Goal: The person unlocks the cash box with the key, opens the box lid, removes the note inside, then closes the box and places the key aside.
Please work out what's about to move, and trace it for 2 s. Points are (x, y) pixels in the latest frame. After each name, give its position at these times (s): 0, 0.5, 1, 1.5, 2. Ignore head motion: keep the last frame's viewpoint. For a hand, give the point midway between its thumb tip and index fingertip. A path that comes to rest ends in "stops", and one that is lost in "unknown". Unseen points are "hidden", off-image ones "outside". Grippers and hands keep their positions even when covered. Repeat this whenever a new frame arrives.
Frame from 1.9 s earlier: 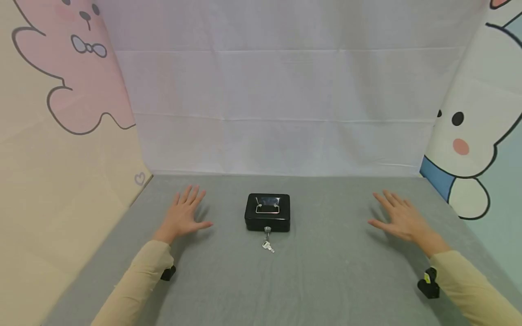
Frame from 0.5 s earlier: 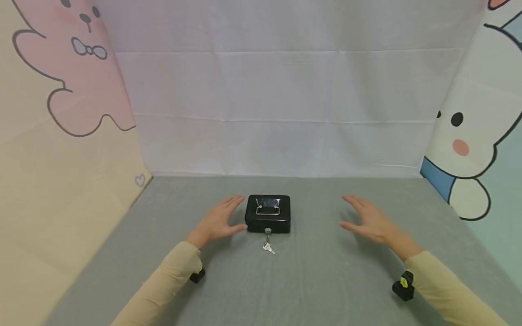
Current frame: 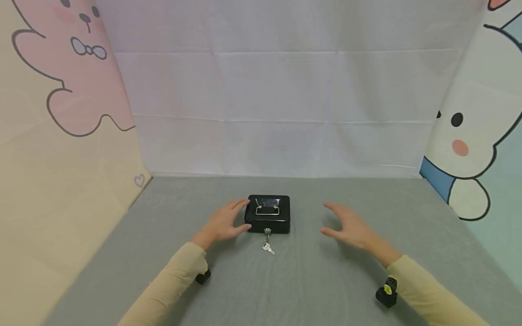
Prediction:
right hand: (321, 217) (305, 227) (290, 240) (272, 242) (268, 241)

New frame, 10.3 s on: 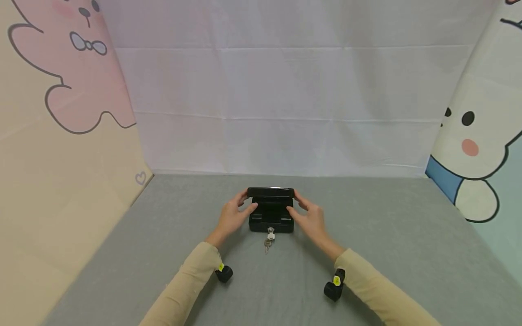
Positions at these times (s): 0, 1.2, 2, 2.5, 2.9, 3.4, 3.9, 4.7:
left hand: (251, 197) (253, 195) (255, 194) (255, 196) (252, 201) (251, 211) (251, 215) (251, 216)
right hand: (289, 199) (289, 195) (288, 195) (287, 196) (286, 197) (273, 210) (270, 214) (268, 214)

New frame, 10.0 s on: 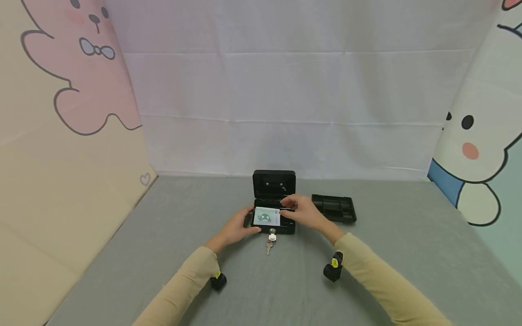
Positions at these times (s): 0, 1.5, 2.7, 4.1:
folded green banknote: (267, 216) (267, 216) (273, 208) (318, 239)
right hand: (279, 209) (270, 209) (281, 199) (321, 225)

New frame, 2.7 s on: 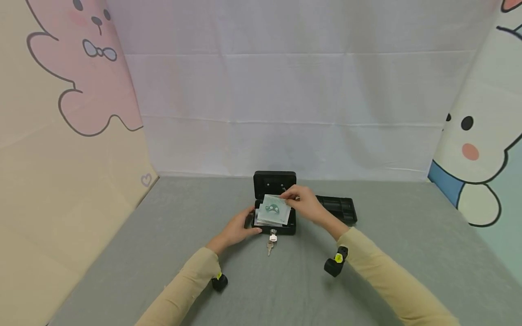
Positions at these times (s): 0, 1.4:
folded green banknote: (274, 209) (319, 239)
right hand: (282, 199) (321, 226)

